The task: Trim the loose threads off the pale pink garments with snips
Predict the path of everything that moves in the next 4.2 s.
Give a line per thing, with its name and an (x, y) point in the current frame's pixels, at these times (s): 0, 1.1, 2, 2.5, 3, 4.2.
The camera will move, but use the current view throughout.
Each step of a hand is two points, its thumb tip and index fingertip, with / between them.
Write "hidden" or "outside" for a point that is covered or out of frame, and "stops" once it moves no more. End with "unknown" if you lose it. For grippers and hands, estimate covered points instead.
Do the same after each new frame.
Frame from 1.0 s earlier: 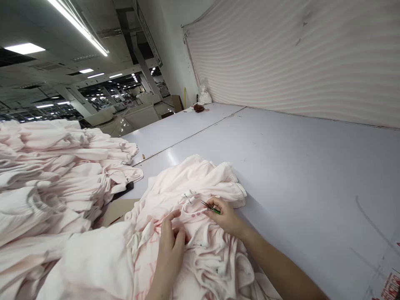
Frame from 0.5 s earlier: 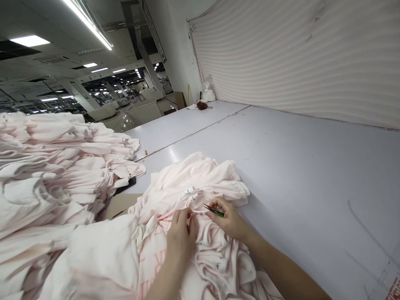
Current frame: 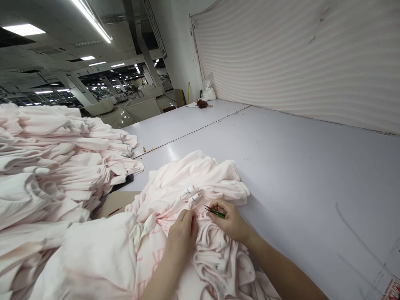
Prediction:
green-handled thread snips: (216, 212) (216, 210) (205, 194) (208, 216) (209, 206) (211, 202)
left hand: (193, 218)/(196, 222) (197, 217)/(200, 206) (199, 217)/(190, 210) (188, 206)/(192, 198) (192, 206)/(193, 209) (181, 207)/(188, 201)
right hand: (209, 213)/(209, 213) (211, 214)/(210, 213) (200, 202)/(199, 190) (208, 218)/(204, 215) (203, 210)/(201, 200) (205, 203)/(204, 203)

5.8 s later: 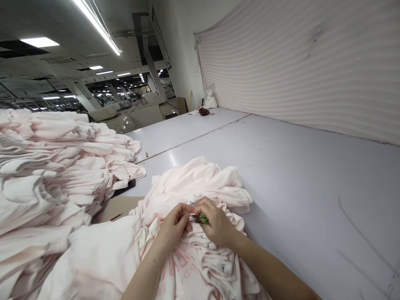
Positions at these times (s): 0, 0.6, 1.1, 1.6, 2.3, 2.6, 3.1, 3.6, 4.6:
green-handled thread snips: (201, 220) (199, 215) (196, 218) (208, 207) (208, 212) (217, 217) (221, 228) (218, 230) (212, 214)
bundle of pale pink garments: (189, 232) (187, 232) (187, 233) (187, 231) (191, 226) (191, 228) (191, 229) (191, 229) (195, 225)
left hand: (193, 212)/(192, 212) (190, 212)/(190, 211) (191, 214)/(190, 211) (190, 214)/(192, 212) (196, 214)/(194, 221) (195, 228)/(199, 232) (195, 234)/(200, 237) (196, 240)/(202, 240) (201, 213)/(201, 221)
right hand: (203, 221)/(195, 220) (202, 217)/(198, 212) (198, 220)/(192, 214) (203, 208)/(199, 203) (205, 215)/(200, 210) (211, 218)/(206, 215) (215, 229)/(210, 227) (214, 232)/(210, 232) (207, 219)/(205, 211)

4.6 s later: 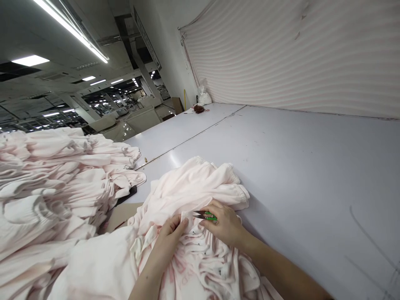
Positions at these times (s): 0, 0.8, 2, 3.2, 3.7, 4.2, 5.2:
green-handled thread snips: (206, 216) (198, 218) (195, 180) (290, 296) outside outside outside
bundle of pale pink garments: (187, 230) (187, 234) (185, 220) (230, 285) outside (222, 294) (219, 288)
left hand: (191, 217)/(193, 224) (189, 221)/(195, 217) (224, 243)/(225, 239) unknown
right hand: (201, 221)/(198, 214) (195, 221)/(193, 214) (195, 184)/(196, 178) outside outside outside outside

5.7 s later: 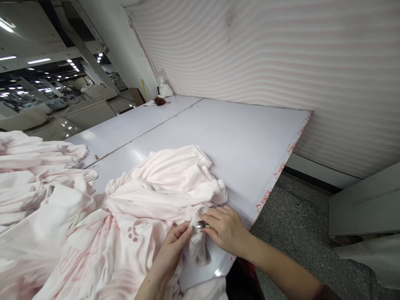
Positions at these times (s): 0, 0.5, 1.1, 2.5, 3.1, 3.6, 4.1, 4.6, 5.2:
green-handled thread snips: (202, 225) (207, 221) (212, 216) (209, 223) (210, 223) (210, 221) (229, 189) (225, 198) (218, 193)
bundle of pale pink garments: (144, 217) (144, 217) (144, 215) (145, 214) (145, 213) (146, 213) (149, 208) (154, 204) (156, 203)
left hand: (194, 227)/(201, 221) (199, 235)/(203, 222) (194, 223)/(198, 215) (191, 231)/(187, 225) (194, 231)/(190, 225) (200, 230)/(196, 227) (208, 248)/(212, 239) (209, 199)/(210, 200) (204, 202)/(204, 198)
right hand: (202, 227)/(200, 220) (202, 226)/(198, 215) (206, 223)/(203, 214) (204, 227)/(199, 220) (204, 226)/(200, 221) (207, 225)/(203, 219) (222, 188)/(224, 190) (217, 196)/(214, 199) (216, 194)/(211, 190)

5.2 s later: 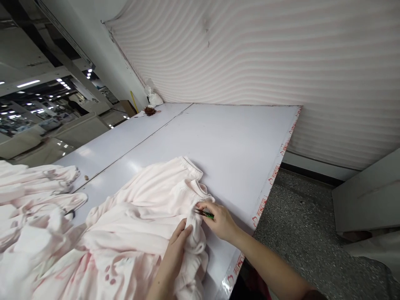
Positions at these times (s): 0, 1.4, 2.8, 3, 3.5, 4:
green-handled thread snips: (206, 214) (203, 224) (202, 229) (203, 229) (202, 232) (201, 227)
left hand: (191, 227)/(192, 220) (191, 228)/(196, 224) (184, 239)/(182, 233) (183, 239)/(182, 242) (189, 237)/(184, 242) (187, 235)/(183, 229)
right hand: (204, 215)/(198, 211) (202, 227)/(197, 222) (199, 230)/(193, 226) (199, 232)/(194, 228) (196, 234)/(192, 228) (196, 231)/(191, 226)

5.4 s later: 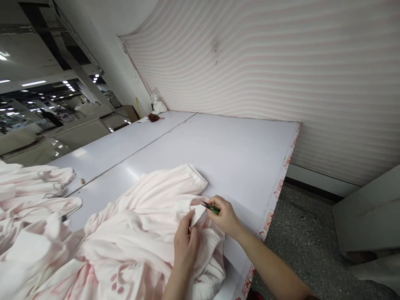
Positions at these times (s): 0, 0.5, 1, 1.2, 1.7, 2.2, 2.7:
green-handled thread snips: (212, 208) (210, 229) (209, 231) (207, 231) (210, 229) (207, 231) (208, 232)
bundle of pale pink garments: (136, 245) (135, 251) stops
left hand: (195, 224)/(195, 214) (193, 231)/(198, 231) (191, 233)/(198, 231) (192, 234)/(198, 232) (190, 238)/(190, 232) (192, 241)/(188, 234) (194, 243)/(192, 234)
right hand: (208, 212)/(206, 210) (207, 235)/(200, 223) (205, 233)/(199, 225) (204, 234)/(197, 227) (210, 231)/(205, 229) (201, 236)/(195, 226) (201, 236)/(196, 232)

